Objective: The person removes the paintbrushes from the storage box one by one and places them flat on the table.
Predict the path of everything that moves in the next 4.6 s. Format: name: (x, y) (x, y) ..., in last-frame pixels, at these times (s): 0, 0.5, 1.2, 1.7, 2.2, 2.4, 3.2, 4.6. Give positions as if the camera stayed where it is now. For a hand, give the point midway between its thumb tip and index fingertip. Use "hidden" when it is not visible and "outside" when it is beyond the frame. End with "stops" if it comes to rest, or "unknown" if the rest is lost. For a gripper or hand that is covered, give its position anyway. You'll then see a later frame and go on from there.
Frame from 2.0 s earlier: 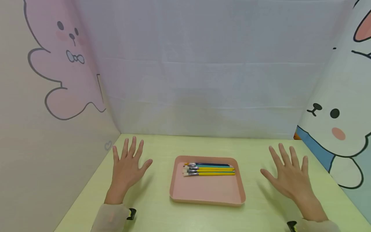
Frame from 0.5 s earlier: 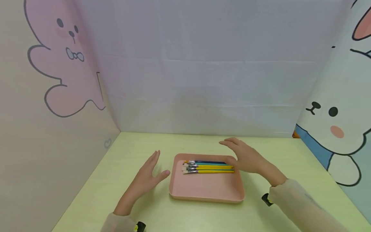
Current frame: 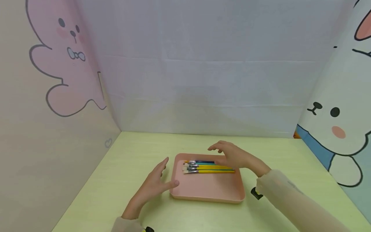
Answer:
yellow paintbrush: (209, 171) (209, 171) (209, 171) (208, 173) (209, 176) (209, 176) (224, 158) (262, 161)
left hand: (172, 169) (177, 173) (177, 177) stops
right hand: (211, 156) (207, 163) (205, 170) (206, 173) (207, 175) (207, 175) (223, 159) (260, 162)

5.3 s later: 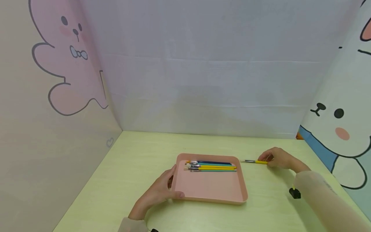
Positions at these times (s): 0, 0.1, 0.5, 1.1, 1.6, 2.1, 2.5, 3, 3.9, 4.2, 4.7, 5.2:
right hand: (263, 164) (263, 164) (261, 157) (236, 152) (215, 161) (210, 170) (209, 173) (209, 175) (211, 177) (213, 177) (213, 177) (218, 167)

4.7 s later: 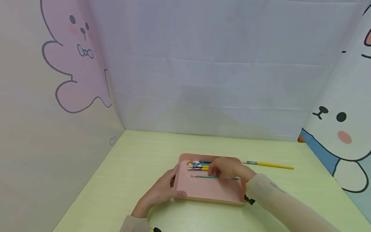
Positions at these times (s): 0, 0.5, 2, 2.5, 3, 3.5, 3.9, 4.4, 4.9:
thin teal paintbrush: (214, 177) (218, 167) (269, 166) stops
right hand: (215, 177) (220, 167) (270, 167) (268, 167) (267, 168) (265, 163) (251, 156) (227, 156) (213, 165)

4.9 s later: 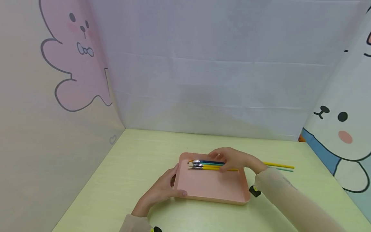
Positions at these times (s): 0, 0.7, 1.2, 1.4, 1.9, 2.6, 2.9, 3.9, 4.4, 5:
yellow paintbrush: (213, 169) (213, 169) (213, 173) (213, 174) (214, 173) (224, 160) (235, 159) (271, 164) (273, 169) (271, 168)
right hand: (213, 164) (212, 171) (212, 175) (213, 176) (214, 173) (226, 160) (234, 160) (268, 165) (271, 169) (269, 169)

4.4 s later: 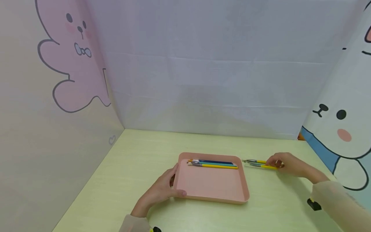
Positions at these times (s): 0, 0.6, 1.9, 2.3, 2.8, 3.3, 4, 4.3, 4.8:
yellow paintbrush: (213, 166) (213, 166) (213, 166) (213, 166) (213, 166) (213, 166) (207, 170) stops
right hand: (270, 168) (268, 168) (238, 155) (221, 157) (211, 163) (210, 167) (209, 172) stops

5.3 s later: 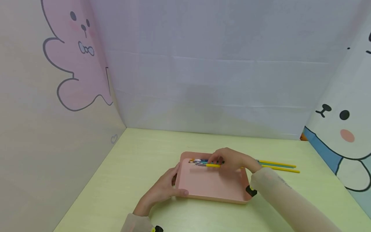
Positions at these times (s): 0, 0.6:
yellow paintbrush: (218, 166) (233, 160)
right hand: (215, 165) (230, 160)

